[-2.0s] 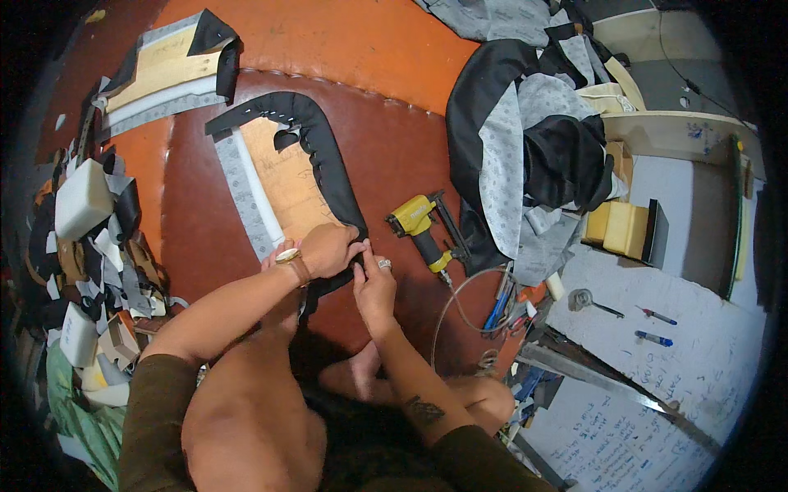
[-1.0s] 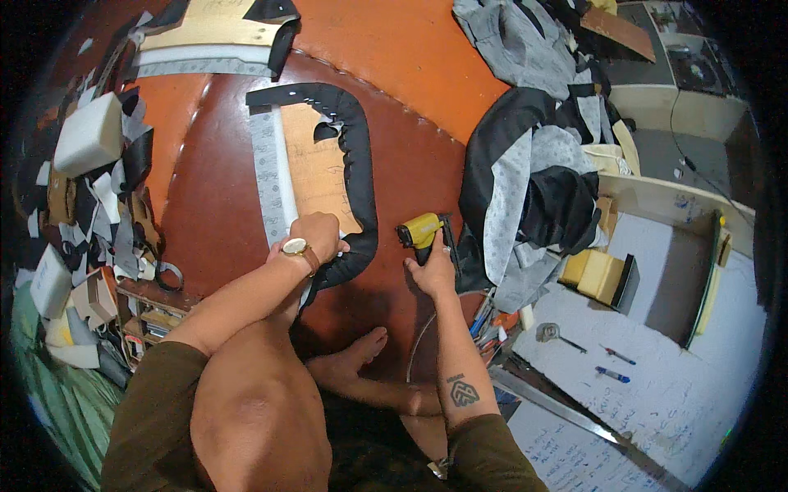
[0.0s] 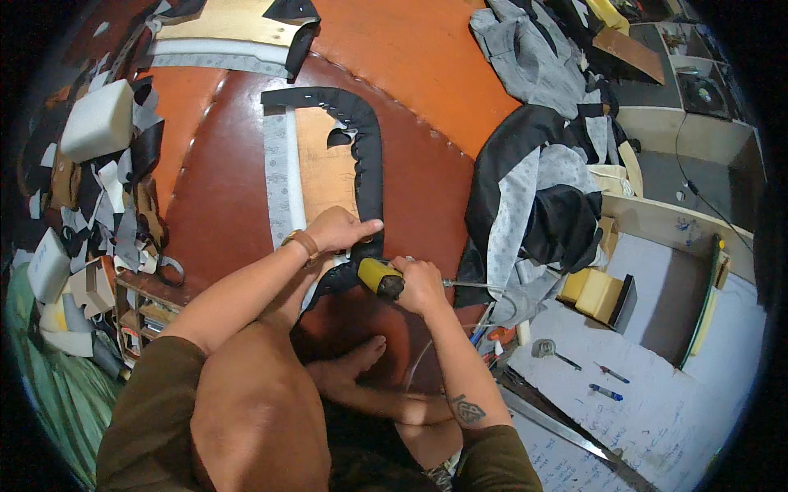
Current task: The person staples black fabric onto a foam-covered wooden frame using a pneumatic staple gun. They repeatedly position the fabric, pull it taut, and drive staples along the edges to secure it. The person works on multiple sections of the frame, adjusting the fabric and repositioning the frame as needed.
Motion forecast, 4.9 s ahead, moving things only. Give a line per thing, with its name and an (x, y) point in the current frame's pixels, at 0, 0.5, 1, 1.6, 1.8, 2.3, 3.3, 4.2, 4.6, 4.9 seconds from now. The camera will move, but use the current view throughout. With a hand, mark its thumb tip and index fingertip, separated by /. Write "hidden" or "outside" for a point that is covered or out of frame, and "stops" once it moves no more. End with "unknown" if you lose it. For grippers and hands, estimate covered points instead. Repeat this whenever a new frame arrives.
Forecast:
wooden panel with foam and black fabric cover: (325, 182) (324, 180) (329, 179) (328, 180) (327, 181) (329, 179) (330, 178) (323, 188) (310, 176) (293, 184)
yellow pneumatic staple gun: (384, 279) (385, 280) (401, 262) (391, 261) (391, 260) (399, 253) (396, 216) (454, 214) stops
left hand: (380, 229)/(353, 242) (368, 239)/(350, 242) (360, 240)/(349, 241) (370, 228)/(355, 235) (373, 221)/(355, 227) (360, 221)/(343, 211) (356, 219)/(343, 215) (266, 211)/(269, 221) (277, 122)/(268, 111) (294, 192)/(283, 167)
right hand: (392, 287)/(393, 270) (397, 288)/(393, 270) (414, 271)/(407, 252) (403, 269)/(402, 254) (400, 268)/(400, 253) (412, 260)/(408, 247) (411, 228)/(408, 212) (360, 190)/(359, 189) (309, 255)/(302, 257) (377, 233)/(394, 226)

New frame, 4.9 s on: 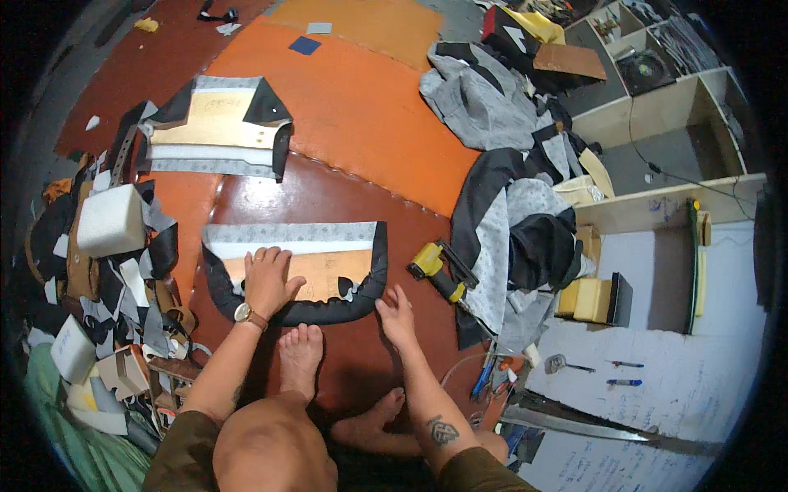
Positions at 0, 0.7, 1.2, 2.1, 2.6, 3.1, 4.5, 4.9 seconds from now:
wooden panel with foam and black fabric cover: (299, 271) (259, 302) (255, 310) (265, 319) (265, 321) (266, 315) stops
yellow pneumatic staple gun: (440, 269) (440, 269) (440, 269) (439, 267) (405, 318) (412, 306) stops
left hand: (301, 277)/(288, 257) (338, 269)/(332, 263) (340, 274)/(340, 272) (342, 330)/(348, 309) (341, 328)/(348, 308) (340, 304)/(350, 277) (342, 297)/(347, 291) (344, 294)/(346, 290)
right hand: (379, 300)/(392, 291) (355, 295)/(361, 280) (337, 314)/(349, 290) (434, 280)/(451, 260) (397, 321)/(396, 323) (400, 319)/(421, 301) (329, 319)/(335, 318) (362, 297)/(352, 309)

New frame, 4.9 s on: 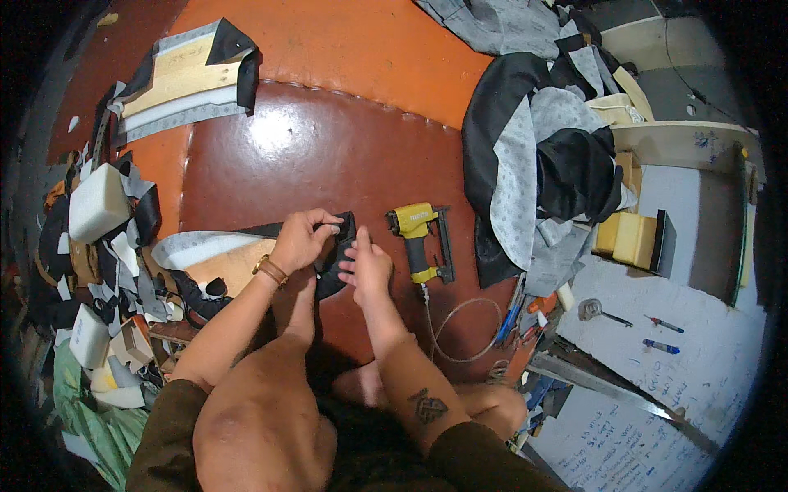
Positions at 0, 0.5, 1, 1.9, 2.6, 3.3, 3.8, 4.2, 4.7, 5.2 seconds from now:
wooden panel with foam and black fabric cover: (249, 261) (249, 260) (253, 267) (262, 267) (265, 263) (257, 264) (319, 262) (320, 272) stops
yellow pneumatic staple gun: (420, 237) (420, 237) (420, 237) (397, 263) (376, 265) (406, 170) stops
left hand: (334, 229)/(337, 224) (330, 243)/(340, 225) (328, 273)/(345, 227) (327, 278)/(350, 248) (328, 279)/(350, 253) (160, 274)/(160, 275) (195, 207)/(191, 209) (264, 190)/(268, 199) (286, 201)/(281, 198) (281, 212)/(280, 196)
right hand: (356, 230)/(349, 244) (342, 222)/(339, 236) (342, 241)/(332, 252) (385, 272)/(390, 273) (362, 280)/(372, 279) (368, 216)/(387, 180) (383, 311)/(396, 288) (360, 284)/(378, 263) (291, 188)/(301, 191) (294, 202)/(296, 201)

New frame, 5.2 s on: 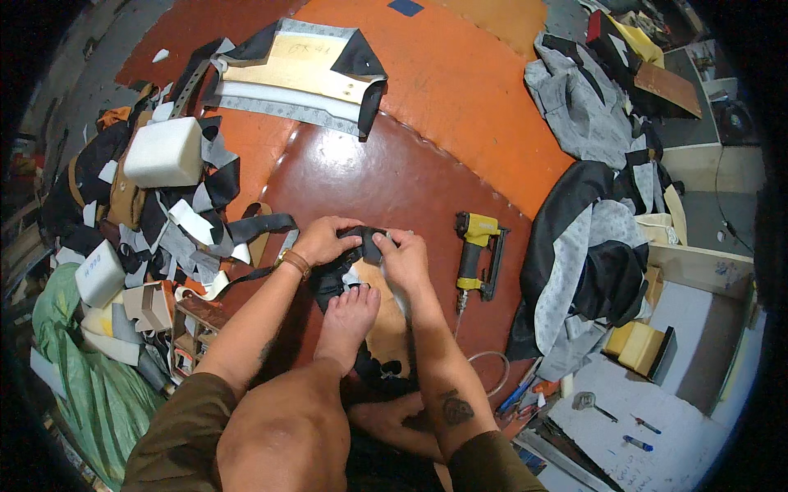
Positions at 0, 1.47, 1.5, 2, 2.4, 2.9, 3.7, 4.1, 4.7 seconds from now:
wooden panel with foam and black fabric cover: (379, 310) (381, 318) (380, 319) (380, 316) (377, 312) (382, 314) (371, 257) stops
yellow pneumatic staple gun: (478, 247) (474, 247) (466, 246) (370, 261) (386, 263) (478, 265) (478, 265) (480, 262) (449, 294)
left hand: (359, 242)/(360, 226) (346, 262)/(327, 249) (344, 262)/(326, 250) (343, 259)/(326, 246) (330, 251)/(314, 238) (312, 277)/(306, 295) (419, 262)/(390, 282) (395, 273)/(379, 280) (389, 272)/(380, 275)
right hand: (377, 239)/(377, 238) (453, 268)/(476, 252) (445, 273)/(462, 255) (366, 279)/(383, 268) (383, 283)/(397, 264) (416, 340)/(429, 336) (403, 295)/(411, 301) (449, 277)/(465, 274) (456, 311)/(457, 284)

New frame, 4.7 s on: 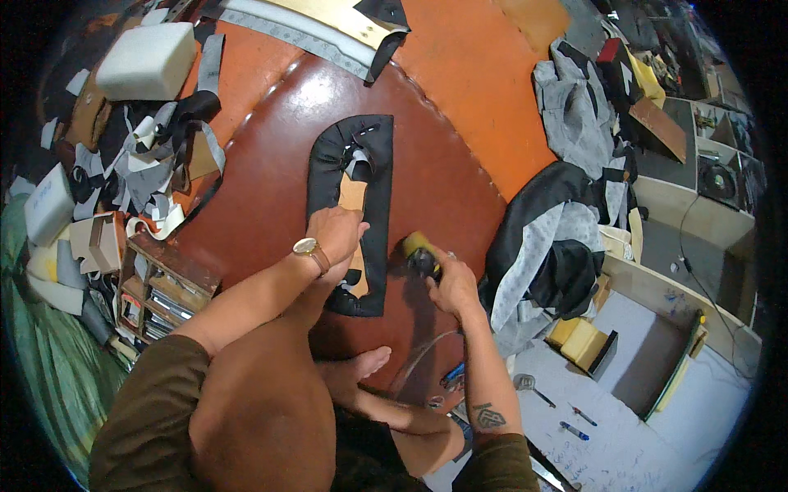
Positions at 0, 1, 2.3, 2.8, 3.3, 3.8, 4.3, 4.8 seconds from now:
yellow pneumatic staple gun: (422, 258) (428, 300) (395, 325) (395, 313) (391, 309) (396, 293) (400, 273) (413, 259)
left hand: (366, 226)/(354, 226) (381, 272)/(354, 293) (362, 283)/(353, 275) (364, 285)/(352, 275) (379, 259)/(358, 259) (374, 269)/(350, 252) (368, 271)/(349, 249) (355, 190)/(355, 183)
right hand: (427, 276)/(431, 249) (435, 316)/(431, 285) (406, 333)/(394, 311) (405, 321)/(402, 303) (403, 319)/(401, 299) (407, 302)/(409, 285) (414, 283)/(411, 266) (420, 276)/(418, 252)

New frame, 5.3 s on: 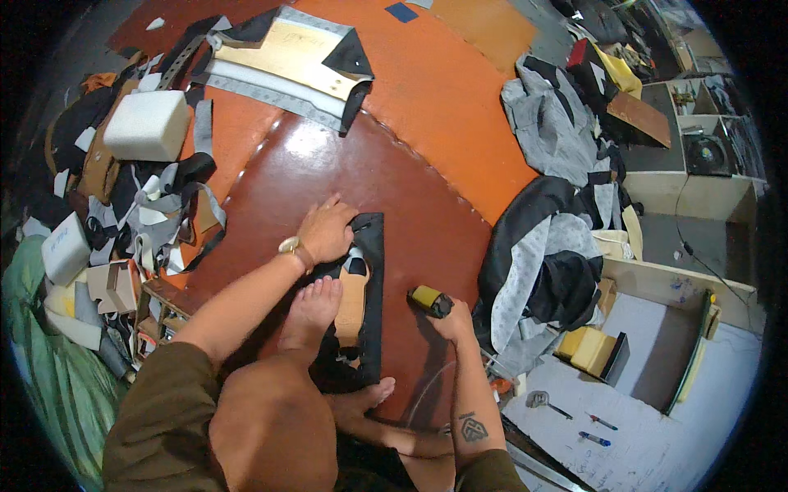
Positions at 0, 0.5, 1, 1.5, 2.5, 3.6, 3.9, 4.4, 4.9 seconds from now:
wooden panel with foam and black fabric cover: (351, 299) (350, 301) (352, 300) (353, 299) (352, 300) (352, 301) (350, 300) (347, 296) (346, 315)
yellow pneumatic staple gun: (433, 303) (430, 303) (402, 290) (390, 272) (417, 336) (386, 294) (457, 316) (463, 344) (463, 344)
left hand: (350, 222)/(355, 207) (376, 258)/(356, 266) (363, 260)/(351, 265) (360, 261)/(350, 268) (374, 295)/(355, 305) (355, 291)/(344, 278) (293, 323)/(285, 324) (192, 375)/(207, 355) (194, 458)/(142, 399)
right hand: (429, 316)/(434, 300) (430, 320)/(432, 298) (409, 300)/(401, 276) (406, 283)/(404, 268) (426, 345)/(420, 322) (402, 305)/(402, 288) (453, 335)/(466, 313) (354, 351)/(380, 338) (364, 348)/(361, 342)

